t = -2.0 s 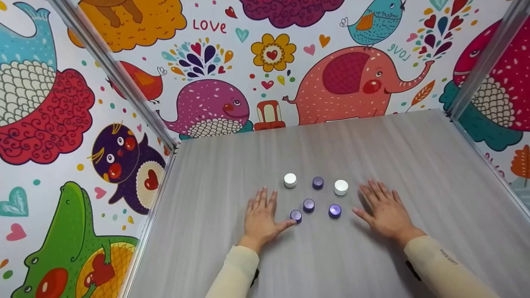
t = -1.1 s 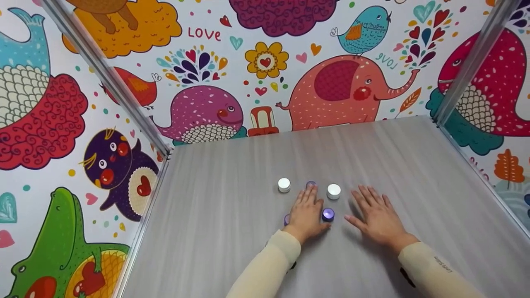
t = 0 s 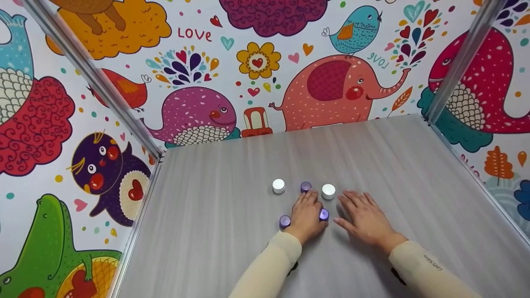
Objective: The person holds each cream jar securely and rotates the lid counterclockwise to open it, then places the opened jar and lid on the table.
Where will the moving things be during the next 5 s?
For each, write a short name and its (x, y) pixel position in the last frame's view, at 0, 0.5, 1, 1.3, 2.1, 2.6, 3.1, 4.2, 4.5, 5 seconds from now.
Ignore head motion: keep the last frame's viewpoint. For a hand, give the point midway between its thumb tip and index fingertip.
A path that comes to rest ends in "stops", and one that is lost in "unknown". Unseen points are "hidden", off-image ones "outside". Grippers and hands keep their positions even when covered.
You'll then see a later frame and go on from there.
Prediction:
right hand: (337, 212) (333, 217) (331, 216) (330, 216) (327, 217) stops

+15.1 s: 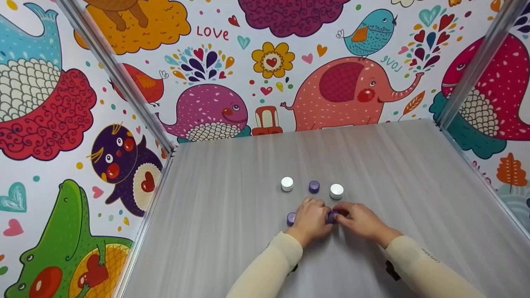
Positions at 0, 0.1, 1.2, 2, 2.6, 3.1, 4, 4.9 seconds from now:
right hand: (333, 218) (333, 218) (334, 220) (333, 220) (337, 219) (340, 220) stops

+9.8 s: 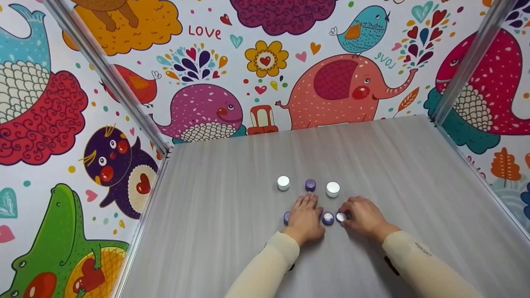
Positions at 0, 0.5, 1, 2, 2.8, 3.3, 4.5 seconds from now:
left hand: (322, 221) (318, 205) (321, 192) (329, 192) (331, 191) (332, 193) (327, 194)

